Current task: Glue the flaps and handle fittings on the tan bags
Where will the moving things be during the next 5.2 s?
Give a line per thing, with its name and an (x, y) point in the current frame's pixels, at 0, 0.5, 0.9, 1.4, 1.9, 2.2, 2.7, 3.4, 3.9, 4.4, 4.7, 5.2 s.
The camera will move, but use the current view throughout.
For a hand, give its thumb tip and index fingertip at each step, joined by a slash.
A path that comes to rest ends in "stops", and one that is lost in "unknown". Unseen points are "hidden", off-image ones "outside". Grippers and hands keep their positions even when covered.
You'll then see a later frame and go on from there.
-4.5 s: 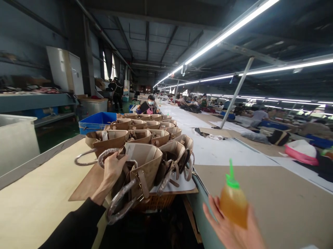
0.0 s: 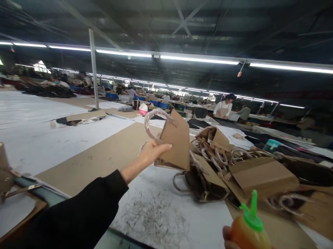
glue bottle with green nozzle: hidden (224, 170) (194, 167) (193, 172) (190, 170) (187, 168) (187, 172) (186, 174) (201, 189) (199, 201) (205, 198) (199, 195)
tan handbag with wrapped handles: (174, 142) (164, 214) (160, 208) (153, 200) (140, 196) (139, 197) (149, 194) (153, 194) (155, 185) (122, 212) (125, 215) (125, 217)
left hand: (172, 146)/(171, 144) (139, 248)/(147, 240) unknown

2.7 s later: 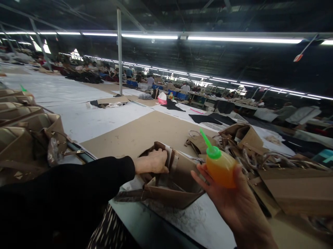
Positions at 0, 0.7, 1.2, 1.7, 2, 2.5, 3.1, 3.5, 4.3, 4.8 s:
glue bottle with green nozzle: (221, 167) (220, 169) (240, 187) (232, 198) (243, 197) (236, 193) (235, 193) (231, 199) (226, 215) (219, 230)
tan handbag with wrapped handles: (172, 178) (174, 179) (180, 171) (150, 187) (153, 190) (152, 192) (153, 193) (152, 192) (156, 190) (158, 189)
left hand: (170, 173)/(166, 158) (173, 162)/(177, 160) (181, 146)/(184, 146) (164, 160)/(165, 162) (169, 163)/(169, 165) (170, 163)/(169, 165) (171, 164)/(172, 165) (170, 164)/(172, 166) (171, 166)/(171, 168) (172, 168)/(171, 169)
right hand: (240, 161)/(216, 157) (237, 161)/(216, 157) (264, 181)/(232, 174) (232, 208)/(237, 183) (242, 205)/(252, 182) (233, 199)/(243, 180) (231, 202)/(242, 182) (230, 208)/(237, 186) (226, 223)/(230, 201) (218, 240)/(222, 215)

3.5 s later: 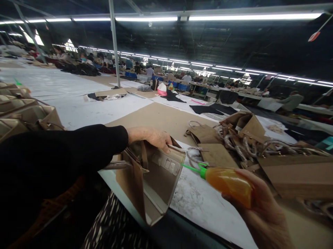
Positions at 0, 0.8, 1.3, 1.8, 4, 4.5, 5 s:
glue bottle with green nozzle: (227, 184) (222, 199) (214, 213) (205, 223) (195, 198) (193, 207) (189, 221)
tan handbag with wrapped handles: (149, 178) (153, 177) (154, 176) (153, 178) (147, 170) stops
left hand: (167, 152)/(170, 154) (168, 154)/(168, 156) (169, 156)/(168, 157) (169, 160)/(167, 162) (156, 172)/(168, 163) unknown
right hand: (225, 192)/(234, 172) (220, 207)/(226, 186) (213, 221)/(217, 199) (205, 231)/(207, 208) (195, 196)/(199, 187) (193, 207)/(196, 195) (189, 221)/(193, 205)

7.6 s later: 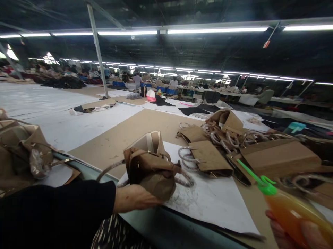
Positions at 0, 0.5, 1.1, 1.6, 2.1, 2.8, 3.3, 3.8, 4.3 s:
glue bottle with green nozzle: hidden hidden (254, 182) (194, 140) (189, 141) (189, 140) (189, 141) (207, 157) (219, 172)
tan handbag with wrapped handles: (150, 168) (151, 177) (157, 170) (157, 174) (159, 173) (160, 173) (160, 173) (154, 162) (135, 191)
left hand: (157, 189)/(167, 189) (149, 212)/(143, 213) (153, 174)/(152, 175) (151, 158)/(145, 146) (159, 156)/(151, 157) (153, 152)/(150, 145) (149, 153)/(146, 154) (155, 133)/(153, 133) (152, 157)/(154, 156)

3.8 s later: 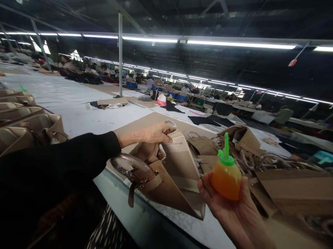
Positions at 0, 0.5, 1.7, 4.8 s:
glue bottle with green nozzle: (226, 178) (239, 198) (216, 189) (199, 201)
tan handbag with wrapped handles: (168, 173) (143, 201) (140, 207) (149, 167)
left hand: (171, 141)/(169, 141) (164, 166)/(165, 165) (159, 175)/(160, 171) (159, 165)/(162, 164)
right hand: (242, 172)/(220, 170) (238, 202)/(245, 183) (215, 196)/(222, 178) (197, 202)/(204, 189)

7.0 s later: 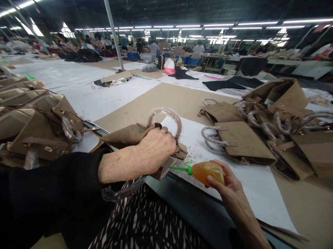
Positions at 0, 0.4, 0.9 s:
glue bottle with green nozzle: (207, 173) (206, 179) (206, 180)
right hand: (208, 174)/(210, 163) (207, 181)/(209, 167) (206, 183)/(211, 169)

